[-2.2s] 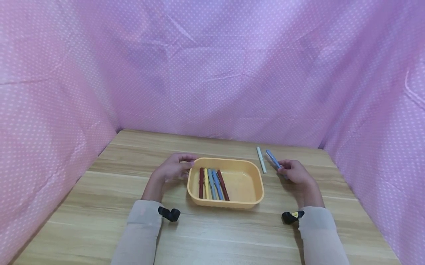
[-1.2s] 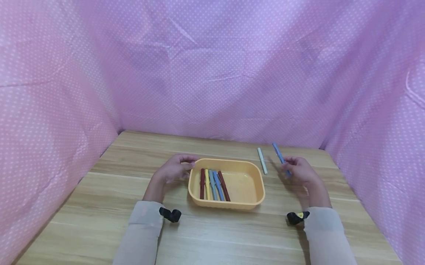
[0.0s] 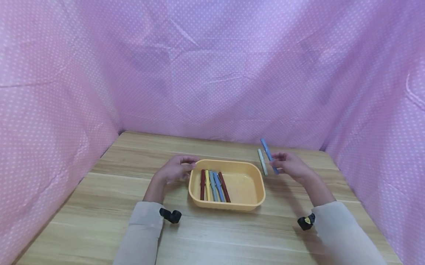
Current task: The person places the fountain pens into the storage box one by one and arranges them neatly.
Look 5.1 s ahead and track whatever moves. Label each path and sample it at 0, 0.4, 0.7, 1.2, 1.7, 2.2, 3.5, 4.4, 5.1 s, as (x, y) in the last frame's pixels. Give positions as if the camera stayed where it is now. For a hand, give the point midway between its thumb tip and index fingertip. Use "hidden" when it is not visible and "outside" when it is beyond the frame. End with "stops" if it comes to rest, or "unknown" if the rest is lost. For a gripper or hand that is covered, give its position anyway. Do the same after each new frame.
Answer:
blue fountain pen: (270, 156) (259, 157) (250, 161) (242, 171) (234, 179) (232, 185) (230, 188) stops
right hand: (270, 162) (259, 163) (251, 168) (242, 178) (235, 185) (231, 194) (231, 190) (233, 184) (245, 162)

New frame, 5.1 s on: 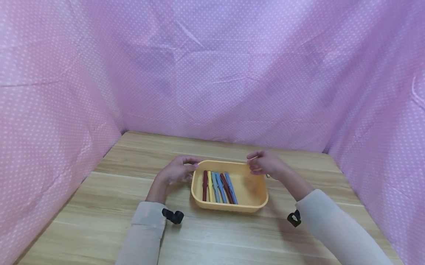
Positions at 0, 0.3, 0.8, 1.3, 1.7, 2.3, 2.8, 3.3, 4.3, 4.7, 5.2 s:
white fountain pen: (266, 163) (266, 163) (266, 163) (266, 164) (266, 165) (266, 164) (269, 163) (270, 161) (268, 159) (263, 158) (257, 159)
right hand: (247, 162) (258, 157) (266, 159) (266, 163) (265, 165) (265, 164) (268, 163) (269, 160) (267, 157) (262, 157) (256, 157)

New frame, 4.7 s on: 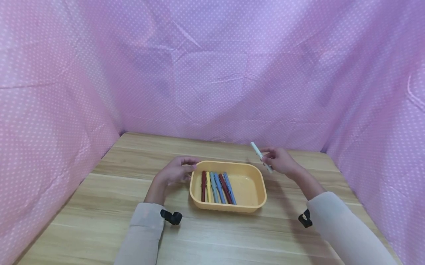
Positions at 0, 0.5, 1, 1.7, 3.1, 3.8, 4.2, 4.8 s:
white fountain pen: (262, 157) (255, 158) (247, 164) (239, 178) (235, 188) stops
right hand: (260, 156) (254, 157) (246, 163) (237, 178) (233, 191) (233, 192) (233, 192) (234, 188)

